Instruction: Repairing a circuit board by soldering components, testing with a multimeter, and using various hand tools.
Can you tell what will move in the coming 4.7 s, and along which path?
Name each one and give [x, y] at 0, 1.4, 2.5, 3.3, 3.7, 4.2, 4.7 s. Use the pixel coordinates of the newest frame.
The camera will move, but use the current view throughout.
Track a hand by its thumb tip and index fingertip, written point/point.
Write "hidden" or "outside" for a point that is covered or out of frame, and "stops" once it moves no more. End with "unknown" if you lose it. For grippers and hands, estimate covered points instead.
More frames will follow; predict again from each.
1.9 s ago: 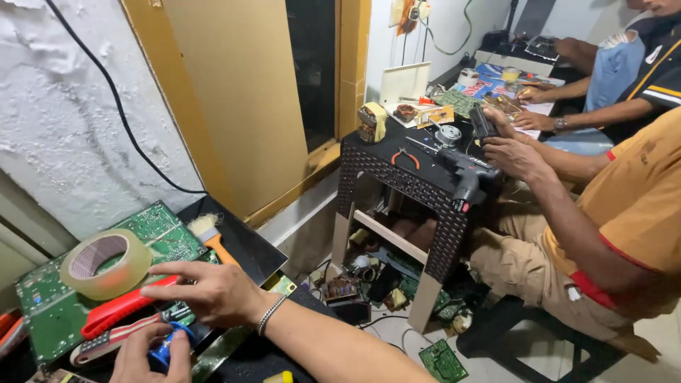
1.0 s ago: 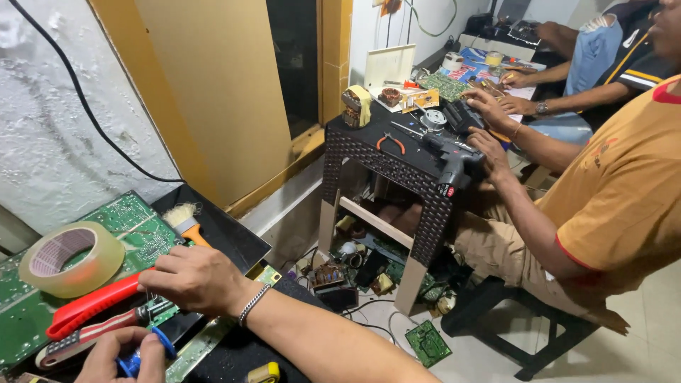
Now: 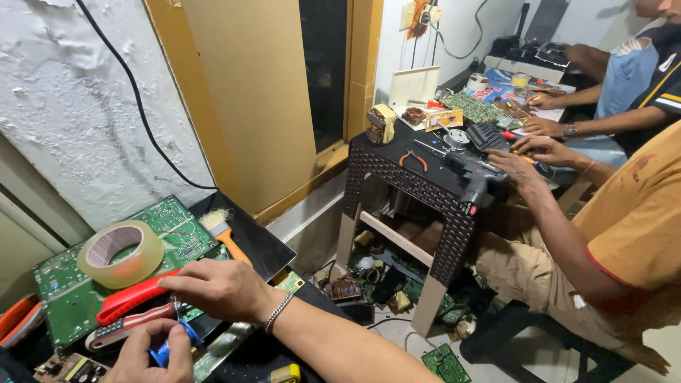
blue spool of solder wire: [176, 344] [181, 345] [190, 341] [200, 342] [209, 344] [200, 344] [201, 342]
left hand: [177, 326]/[178, 326] [179, 323]/[181, 327] [194, 323]/[191, 329] [208, 321]/[207, 331] [217, 325]/[217, 334] [201, 320]/[201, 331] [199, 319]/[200, 327]
right hand: [176, 291]/[164, 284] [182, 283]/[181, 275] [207, 265]/[203, 273] [191, 269]/[190, 275] [199, 279]/[202, 285] [190, 271]/[186, 276] [185, 276]/[181, 274]

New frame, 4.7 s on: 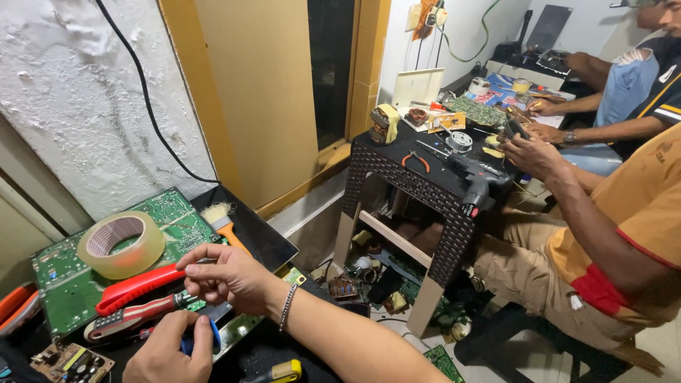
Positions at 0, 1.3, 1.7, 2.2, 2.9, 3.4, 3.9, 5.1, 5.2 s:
orange and black soldering iron: hidden hidden [305, 298] [305, 298] [324, 274] [379, 213] [308, 217] [268, 263] [269, 263]
left hand: [199, 315]/[200, 323] [214, 326]/[207, 336] [219, 317]/[218, 318] [195, 309]/[194, 313] [202, 316]/[200, 320] [216, 327]/[222, 320] [201, 336]/[206, 331] [194, 344]/[192, 345] [193, 344]/[192, 345]
right hand: [187, 270]/[182, 268] [318, 196]/[314, 202] [349, 286]/[341, 296] [309, 290]/[308, 301] [325, 270]/[316, 269] [394, 211]/[396, 214] [329, 195]/[320, 205] [275, 230]/[285, 236] [276, 230]/[287, 235]

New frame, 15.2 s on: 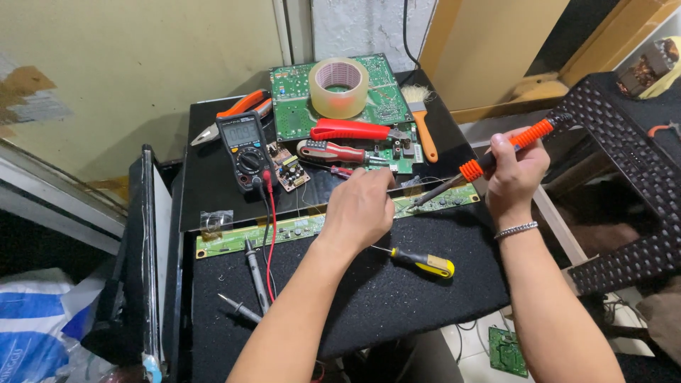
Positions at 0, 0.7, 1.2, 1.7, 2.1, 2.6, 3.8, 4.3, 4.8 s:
left hand: [383, 198]/[389, 190] [385, 203]/[390, 195] [387, 202]/[391, 194] [388, 204]/[392, 196] [389, 205]/[393, 197] [391, 206]/[395, 197] stops

